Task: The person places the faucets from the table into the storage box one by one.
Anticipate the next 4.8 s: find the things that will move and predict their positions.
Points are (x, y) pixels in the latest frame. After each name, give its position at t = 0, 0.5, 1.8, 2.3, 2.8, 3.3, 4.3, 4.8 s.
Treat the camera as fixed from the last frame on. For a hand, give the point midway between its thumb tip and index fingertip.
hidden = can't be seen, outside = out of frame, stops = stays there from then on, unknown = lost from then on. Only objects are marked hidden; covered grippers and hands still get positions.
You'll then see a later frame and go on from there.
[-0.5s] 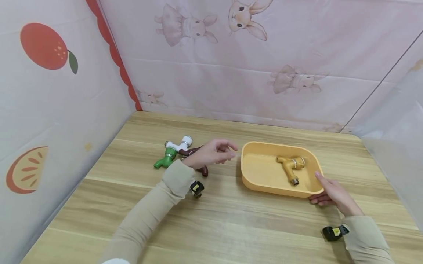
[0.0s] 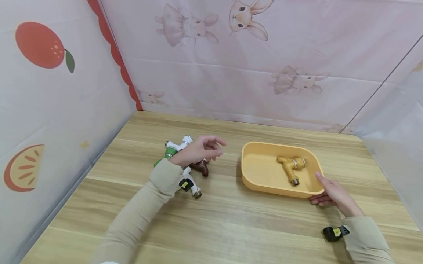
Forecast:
left hand: (221, 149) (205, 150) (171, 148) (168, 151) (168, 155) (170, 158) (169, 160) (166, 155)

